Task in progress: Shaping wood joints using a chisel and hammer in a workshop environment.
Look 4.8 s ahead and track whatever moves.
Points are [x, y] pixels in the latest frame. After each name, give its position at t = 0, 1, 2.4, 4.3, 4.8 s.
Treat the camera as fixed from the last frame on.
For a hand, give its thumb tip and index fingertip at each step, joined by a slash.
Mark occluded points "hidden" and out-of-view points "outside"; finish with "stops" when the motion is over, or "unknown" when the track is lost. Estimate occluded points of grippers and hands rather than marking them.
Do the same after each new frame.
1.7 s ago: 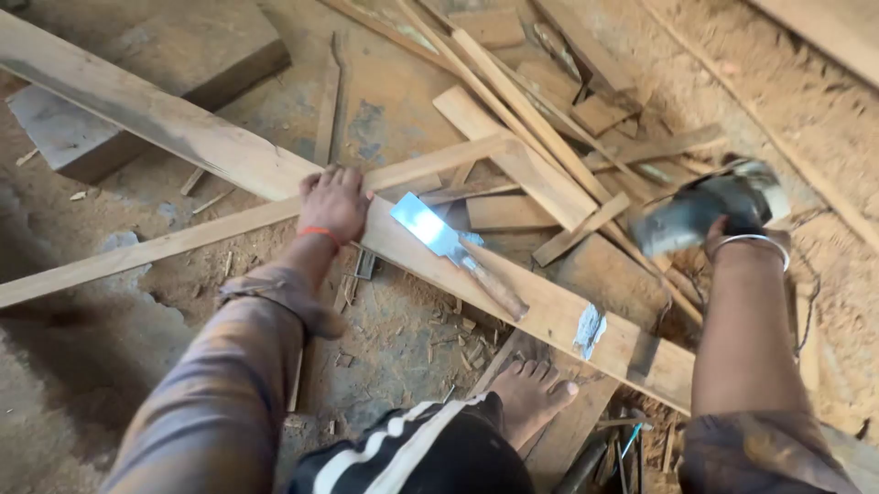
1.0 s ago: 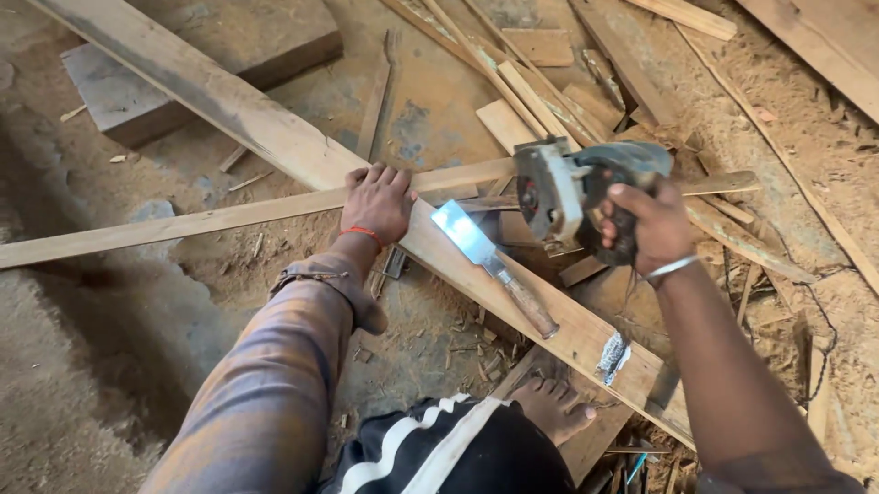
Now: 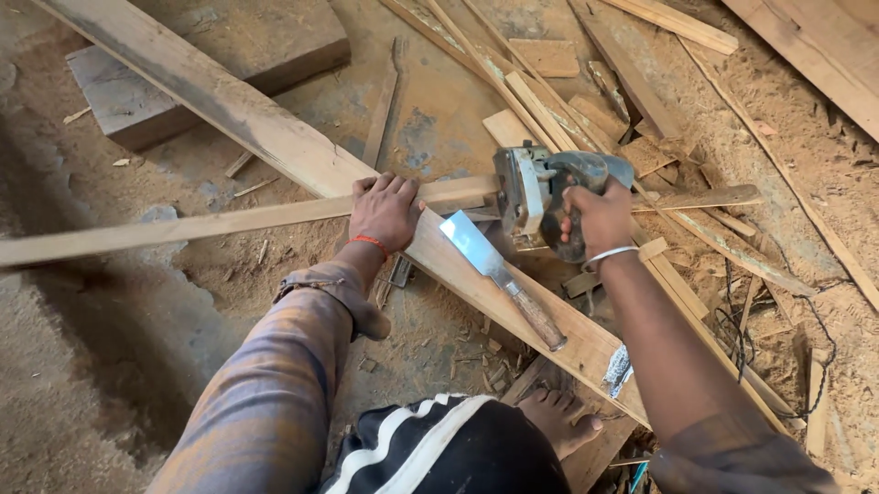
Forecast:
handheld electric circular saw: [556, 195] [740, 259] [736, 273] [807, 344] [807, 344]
long thin wooden strip: [247, 220] [396, 204] [428, 197] hidden [690, 327]
left hand: [422, 203]/[415, 187] [409, 200]/[401, 184] [396, 193]/[388, 173] [539, 278]/[560, 264] [529, 209]/[551, 189]
right hand: [568, 190]/[574, 181] [768, 311]/[753, 303] [746, 319]/[717, 311] outside outside

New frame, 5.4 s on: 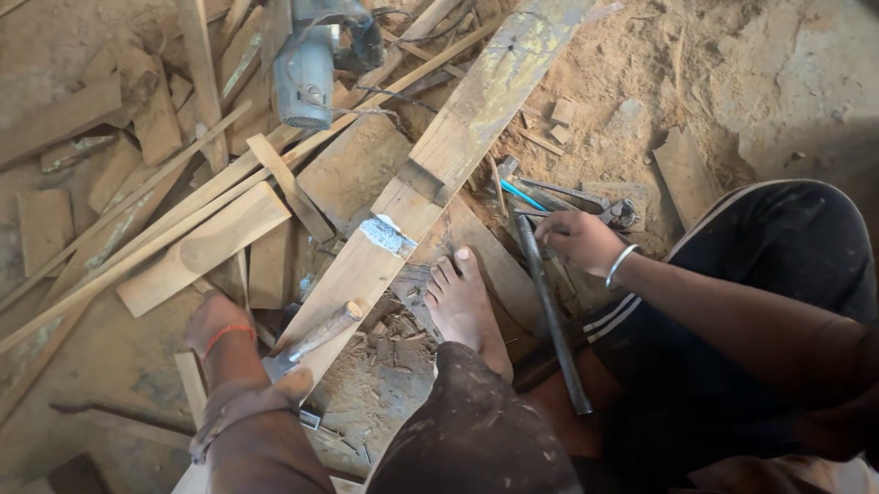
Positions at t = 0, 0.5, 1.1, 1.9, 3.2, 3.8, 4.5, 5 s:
wide chisel with wooden handle: [299, 350] [299, 350] [299, 350] [299, 350] [428, 202] [464, 202] stops
thick metal rod: [554, 313] [554, 313] [554, 313] [554, 313] [489, 319] [475, 340] stops
small rectangular wood piece: hidden [389, 262] [462, 248] [462, 263] [441, 277] stops
left hand: [228, 307]/[215, 302] [385, 276]/[381, 275] [471, 288]/[471, 279] [450, 269]/[426, 228] [439, 254]/[440, 189] [474, 240]/[481, 195] [459, 236]/[461, 204] [463, 236]/[471, 191]
right hand: [546, 238]/[541, 238] [518, 243]/[509, 243] [495, 279]/[488, 264] [492, 285]/[475, 263] [505, 367]/[516, 357] [480, 356]/[480, 351] [482, 360]/[487, 353] [484, 360]/[491, 354]

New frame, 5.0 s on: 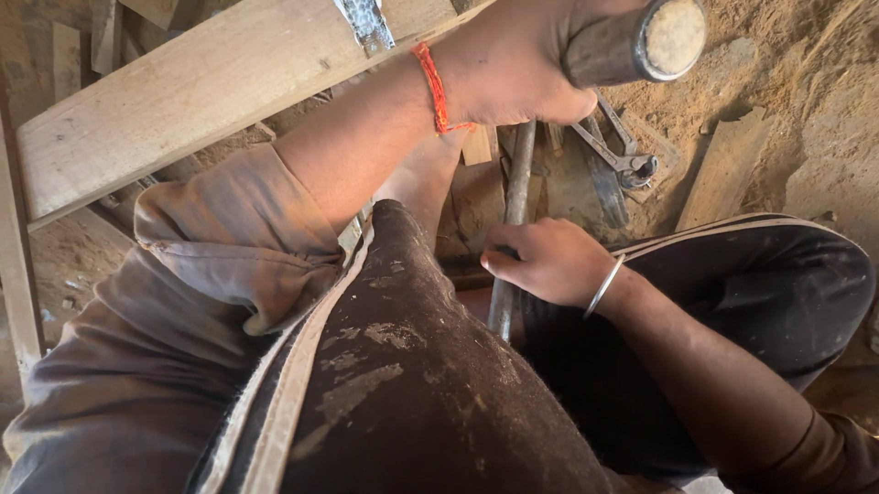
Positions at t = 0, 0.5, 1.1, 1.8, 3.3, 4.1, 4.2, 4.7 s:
wide chisel with wooden handle: [597, 55] [585, 31] [585, 42] [561, 75] [514, 78] [543, 78] [540, 85] [527, 100]
thick metal rod: [512, 231] [514, 222] [515, 224] [604, 217] outside [661, 60] [669, 44] [635, 2]
left hand: [580, 101]/[653, 36] [585, 79]/[573, 73] [575, 92]/[565, 85] [559, 121]/[604, 72] [550, 119]/[573, 79] [559, 126]/[570, 84] [558, 127]/[572, 87] [555, 135]/[573, 98]
right hand: [490, 262]/[494, 259] [489, 263]/[493, 256] [489, 263]/[495, 259] [600, 210]/[589, 209] [703, 238]/[739, 62] [635, 146]/[670, 50] [638, 153]/[683, 43] [648, 221]/[696, 74]

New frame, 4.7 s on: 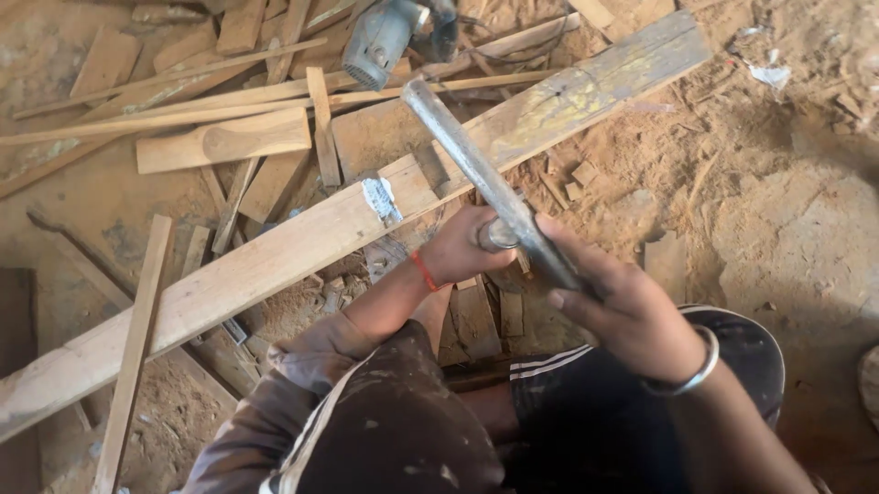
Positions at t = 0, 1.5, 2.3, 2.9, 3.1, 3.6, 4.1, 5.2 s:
wide chisel with wooden handle: [492, 236] [489, 242] [481, 262] [432, 205] [483, 235] [492, 251] [489, 253] [493, 231]
thick metal rod: [505, 200] [543, 194] [469, 227] [541, 199] [565, 226] [564, 199] [506, 199] [556, 203]
left hand: [513, 257]/[522, 233] [506, 266]/[511, 243] [503, 282]/[510, 249] [484, 213]/[459, 216] [509, 255]/[506, 225] [506, 267]/[513, 241] [507, 270]/[511, 252] [508, 251]/[509, 207]
right hand: [562, 307]/[554, 225] [575, 301]/[582, 217] [540, 334]/[528, 245] [559, 286]/[564, 217] [566, 274]/[575, 214] [579, 295]/[596, 220] [570, 333]/[572, 251] [572, 297]/[586, 221]

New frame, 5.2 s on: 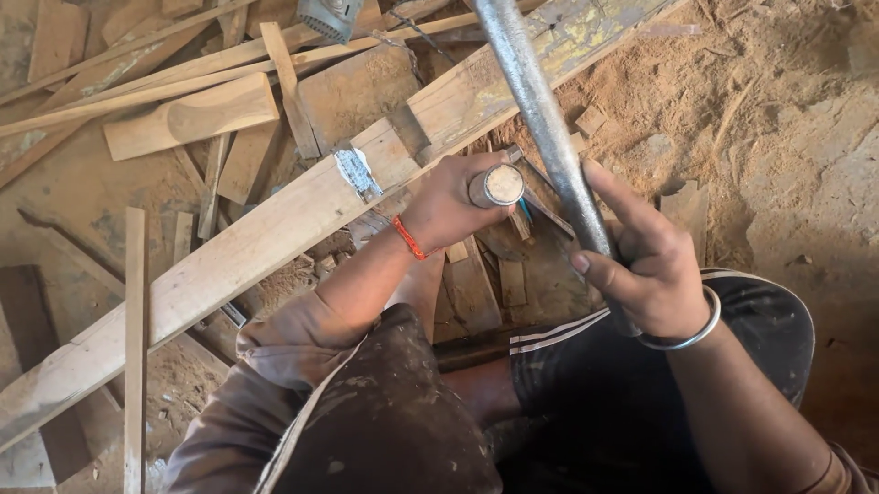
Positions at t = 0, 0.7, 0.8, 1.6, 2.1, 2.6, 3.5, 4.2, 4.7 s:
wide chisel with wooden handle: [490, 188] [494, 188] [491, 186] [414, 204] [403, 220] [394, 242] [358, 195] [285, 243] [256, 242]
thick metal rod: [556, 151] [558, 155] [553, 158] [512, 189] [574, 172] [535, 231] [582, 204] [604, 244] [580, 230]
left hand: [509, 210]/[507, 159] [515, 210]/[519, 172] [513, 209]/[517, 168] [487, 210]/[478, 207] [486, 234]/[464, 224] [477, 242]/[472, 237] [430, 179]/[408, 166] [311, 258]/[316, 215] [468, 262]/[470, 211]
right hand: [580, 262]/[595, 170] [588, 266]/[601, 174] [590, 267]/[603, 175] [579, 292]/[548, 203] [579, 239]/[586, 156] [587, 321]/[549, 233] [592, 260]/[570, 164] [597, 263]/[583, 268] [576, 236]/[565, 246]

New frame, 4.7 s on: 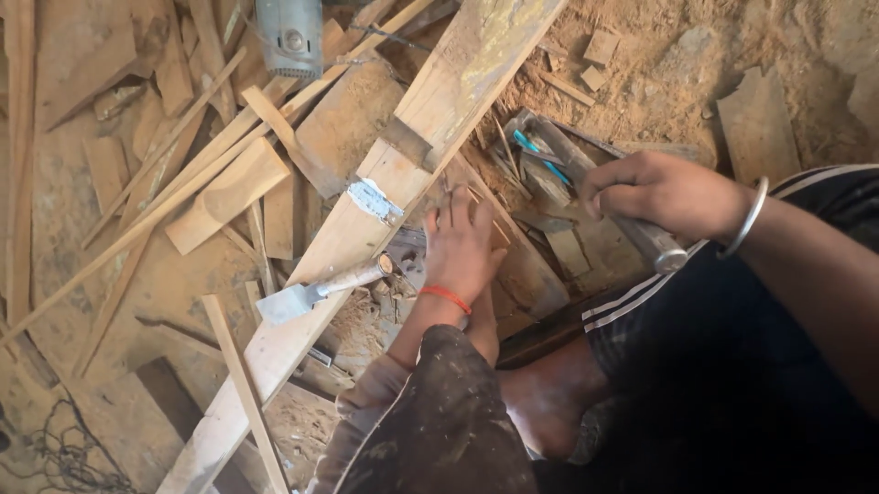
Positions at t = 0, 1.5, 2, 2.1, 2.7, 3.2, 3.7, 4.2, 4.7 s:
thick metal rod: [600, 192] [603, 192] [595, 161] [590, 174] [456, 249] [482, 258] [464, 253] [451, 249] [459, 253]
small rectangular wood piece: [492, 228] [380, 202] [379, 199] [378, 203] [370, 221] [368, 222] [363, 222] [370, 217] [360, 215]
left hand: [502, 252]/[485, 201] [399, 229]/[362, 174] [398, 227]/[363, 178] [399, 228]/[361, 177] [389, 244]/[329, 167] [385, 245]/[332, 165] [379, 241]/[310, 173] [352, 234]/[311, 177] [346, 239]/[316, 183]
right hand: [597, 202]/[590, 214] [586, 208]/[578, 207] [592, 196]/[587, 203] [589, 214]/[583, 223] [526, 314]/[513, 303] [531, 306]/[523, 302] [525, 310]/[515, 308] [511, 297]/[507, 296] [511, 292]/[504, 293]

